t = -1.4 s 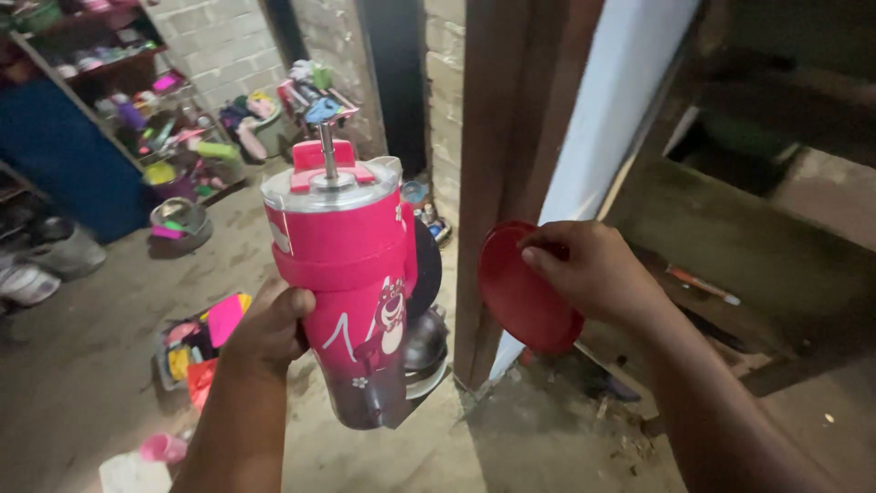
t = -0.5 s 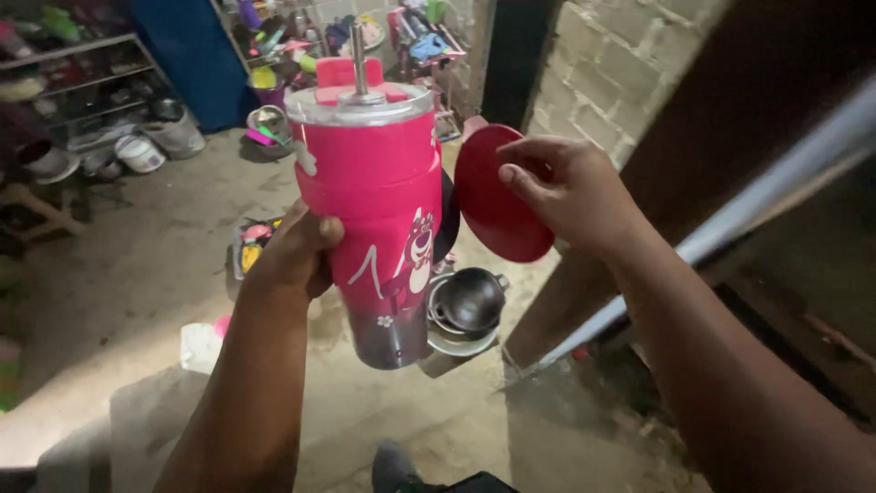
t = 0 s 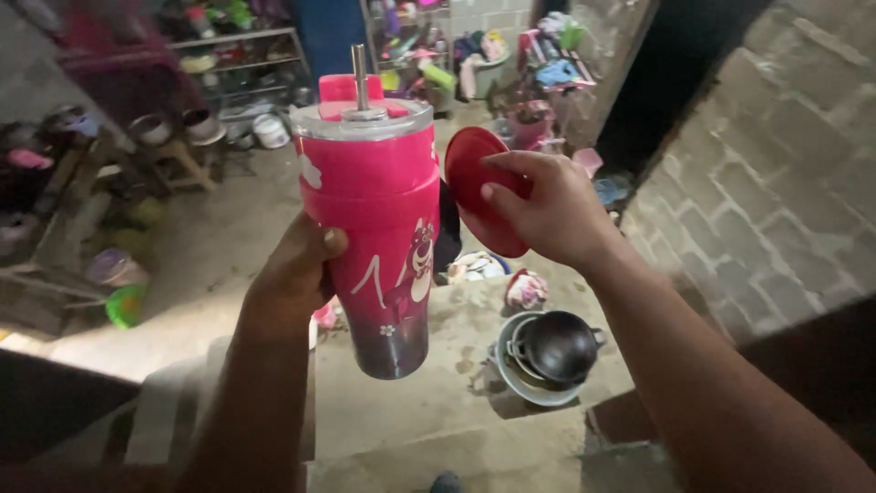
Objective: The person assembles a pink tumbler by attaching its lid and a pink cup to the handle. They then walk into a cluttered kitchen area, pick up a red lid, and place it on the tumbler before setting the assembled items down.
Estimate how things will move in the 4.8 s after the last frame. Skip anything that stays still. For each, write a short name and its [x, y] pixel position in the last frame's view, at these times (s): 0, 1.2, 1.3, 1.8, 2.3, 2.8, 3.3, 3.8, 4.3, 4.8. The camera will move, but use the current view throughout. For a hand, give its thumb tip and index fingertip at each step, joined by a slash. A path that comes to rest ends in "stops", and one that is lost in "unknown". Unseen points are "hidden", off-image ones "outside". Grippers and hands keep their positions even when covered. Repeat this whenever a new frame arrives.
pink tumbler with straw: [375, 233] [362, 262] [363, 261] [340, 228] [302, 231] [298, 214] [280, 197] [303, 188] [313, 190] [307, 184]
round red lid: [486, 189] [422, 188] [419, 187] [397, 172] [344, 187] [337, 164] [330, 142] [355, 136] [359, 147] [361, 157]
beige and black cap: [448, 230] [422, 234] [420, 232] [393, 204] [345, 209] [342, 193] [323, 187] hidden hidden hidden
left hand: [333, 234]/[379, 184] [338, 276]/[336, 217] [339, 276]/[335, 218] [320, 226]/[318, 189] [286, 226]/[261, 198] [285, 213]/[275, 190] [260, 195]/[272, 163] [278, 185]/[307, 157] [288, 186]/[324, 164] [285, 181]/[305, 154]
right hand: [489, 193]/[487, 164] [434, 205]/[422, 180] [433, 206]/[422, 183] [405, 173]/[394, 158] [344, 185]/[331, 166] [342, 171]/[333, 158] [337, 159]/[332, 144] [342, 153]/[342, 145] [354, 159]/[354, 151] [343, 158]/[344, 154]

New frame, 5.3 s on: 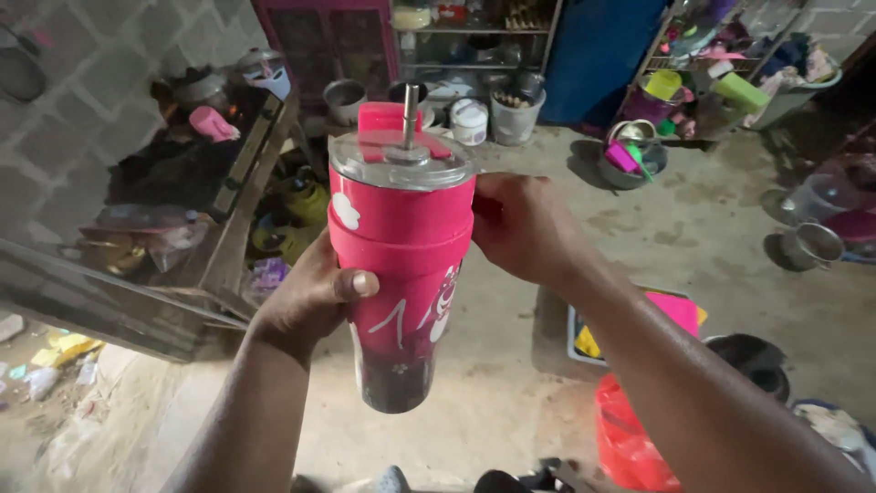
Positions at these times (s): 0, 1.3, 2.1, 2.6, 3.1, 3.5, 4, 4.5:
pink tumbler with straw: [400, 267] [403, 242] [460, 226] [509, 203] [507, 181] [504, 174] [510, 192] [535, 169]
round red lid: hidden hidden hidden [585, 203] [630, 183] [671, 193] [611, 141] hidden
beige and black cap: hidden hidden hidden hidden [574, 200] [594, 202] [618, 229] [632, 200]
left hand: [365, 282]/[401, 192] [372, 243]/[408, 176] [434, 235]/[471, 170] [484, 204]/[520, 154] [473, 158]/[509, 147] [523, 115]/[563, 107] [524, 129]/[556, 126] [520, 129]/[550, 126]
right hand: [461, 214]/[462, 201] [449, 216]/[459, 200] [494, 207]/[498, 172] [565, 189]/[561, 183] [676, 180]/[670, 155] [716, 180]/[715, 163] [632, 193]/[623, 163] [620, 167]/[609, 155]

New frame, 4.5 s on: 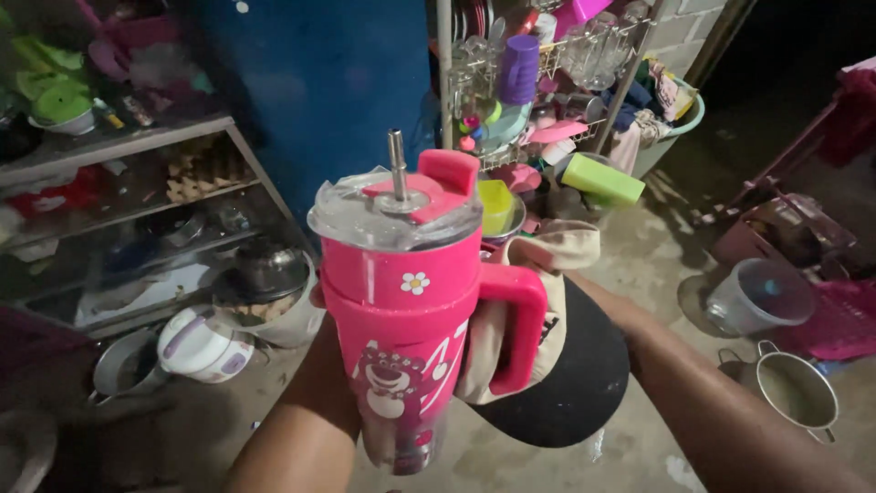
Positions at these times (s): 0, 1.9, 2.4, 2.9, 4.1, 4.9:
pink tumbler with straw: [401, 318] [456, 254] [467, 233] [502, 181] [519, 189] [521, 192]
beige and black cap: [550, 342] [524, 239] [529, 231] hidden hidden hidden
clear jar with light pink lid: hidden [831, 178] hidden hidden [807, 219] [798, 211]
left hand: [358, 272]/[415, 242] [419, 215]/[474, 212] [434, 195]/[480, 197] [496, 160]/[514, 147] [523, 165]/[540, 159] [523, 165]/[542, 161]
right hand: [522, 291]/[506, 266] [804, 167]/[858, 142] unknown

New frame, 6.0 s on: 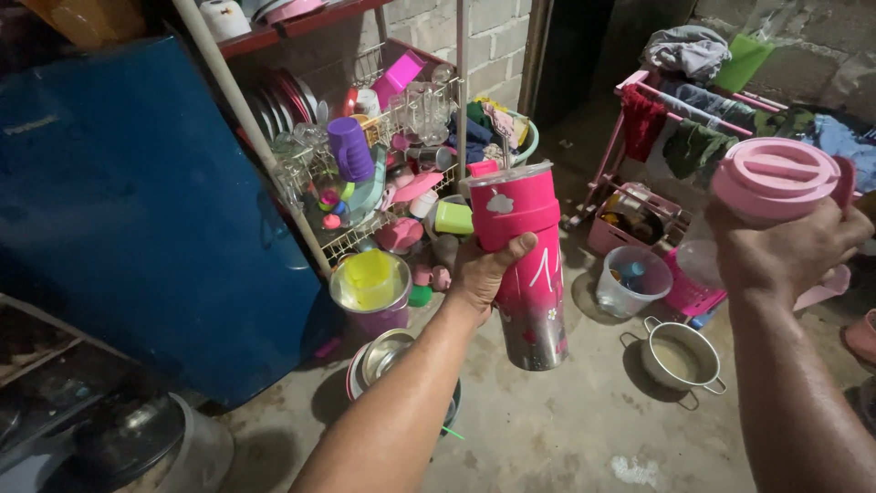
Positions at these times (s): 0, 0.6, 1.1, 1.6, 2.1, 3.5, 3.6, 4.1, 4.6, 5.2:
pink tumbler with straw: [524, 263] [523, 266] [514, 270] [504, 269] [507, 262] [529, 302] [532, 311] [557, 318] [538, 361] [517, 416]
round red lid: [843, 182] [839, 182] [749, 183] [662, 184] [652, 192] hidden hidden hidden hidden hidden
beige and black cap: hidden hidden hidden hidden hidden [469, 232] [469, 240] [489, 250] [447, 326] [409, 391]
clear jar with light pink lid: [753, 208] [751, 209] [654, 224] [612, 239] [596, 237] [648, 279] [651, 281] [660, 261] [595, 272] [575, 309]
left hand: [528, 239]/[523, 218] [527, 241]/[522, 222] [519, 246]/[515, 225] [515, 252]/[513, 225] [521, 251]/[515, 221] [551, 305]/[525, 270] [553, 311]/[523, 273] [585, 325]/[540, 284] [575, 364]/[522, 329] [562, 420]/[502, 381]
right hand: [725, 217]/[797, 183] [716, 211]/[799, 184] [639, 234]/[670, 190] [593, 252]/[622, 199] [569, 247]/[603, 198] [627, 307]/[618, 252] [628, 309]/[619, 255] [627, 294]/[607, 247] [565, 294]/[551, 264] [539, 324]/[514, 295]

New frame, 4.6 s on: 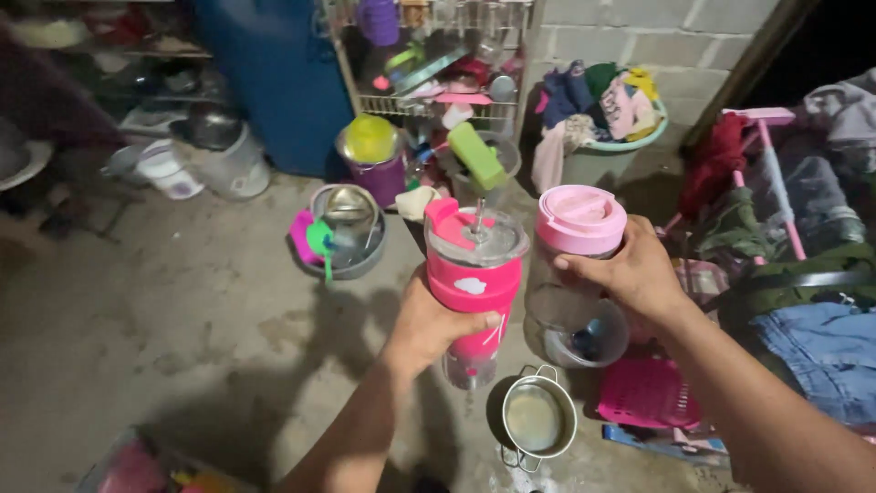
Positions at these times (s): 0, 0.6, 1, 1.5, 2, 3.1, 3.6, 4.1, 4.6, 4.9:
pink tumbler with straw: [474, 294] [415, 312] [343, 335] [311, 348] [427, 342] [624, 423] [624, 436] [642, 459] [683, 471] outside
round red lid: hidden hidden hidden hidden hidden hidden [670, 456] [716, 491] outside outside
beige and black cap: [416, 212] [337, 235] [248, 267] [219, 287] [396, 263] [596, 370] [597, 380] [612, 398] [644, 381] [705, 407]
clear jar with light pink lid: [575, 253] [511, 255] [410, 265] [393, 288] [539, 331] [682, 461] [676, 467] outside stops
left hand: [498, 318]/[486, 261] [440, 343]/[424, 284] [362, 373]/[345, 319] [321, 376]/[310, 323] [468, 370]/[461, 311] [643, 457]/[621, 402] [639, 465]/[623, 410] [651, 486]/[631, 421] [694, 484]/[674, 421] outside/[727, 441]
right hand: [563, 265]/[580, 232] [501, 267]/[508, 231] [406, 282]/[415, 250] [386, 304]/[411, 252] [524, 334]/[546, 313] [662, 454]/[692, 443] [652, 470]/[684, 460] outside [684, 463]/[750, 418] [753, 479]/[820, 461]

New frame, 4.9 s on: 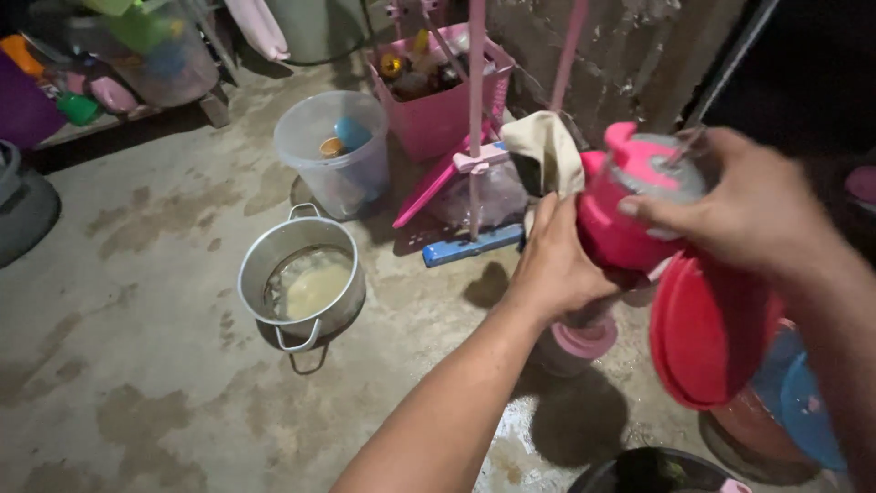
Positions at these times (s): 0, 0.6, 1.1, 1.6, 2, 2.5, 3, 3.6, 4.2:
pink tumbler with straw: [634, 212] [722, 268] [719, 275] [695, 268] [695, 268] [695, 268] [672, 249] [666, 225] [657, 230]
round red lid: [714, 326] [773, 344] [740, 340] [875, 219] [788, 296] [747, 359] [747, 359] [747, 359] [709, 318]
beige and black cap: [545, 157] [553, 194] [558, 216] [550, 224] [551, 237] [552, 236] [561, 257] [554, 255] [556, 217]
left hand: [635, 279]/[587, 190] [601, 237]/[583, 198] [589, 242]/[578, 209] [580, 256]/[569, 226] [575, 259]/[565, 230] [575, 259]/[565, 234] [581, 276]/[572, 250] [573, 271]/[565, 248] [547, 230]/[560, 219]
right hand: [632, 211]/[692, 151] [686, 252]/[765, 236] [696, 262]/[790, 243] outside/[872, 241] [792, 284]/[799, 272] [708, 310]/[728, 290] [628, 275]/[662, 242] [640, 258]/[663, 221] [660, 277]/[657, 255]

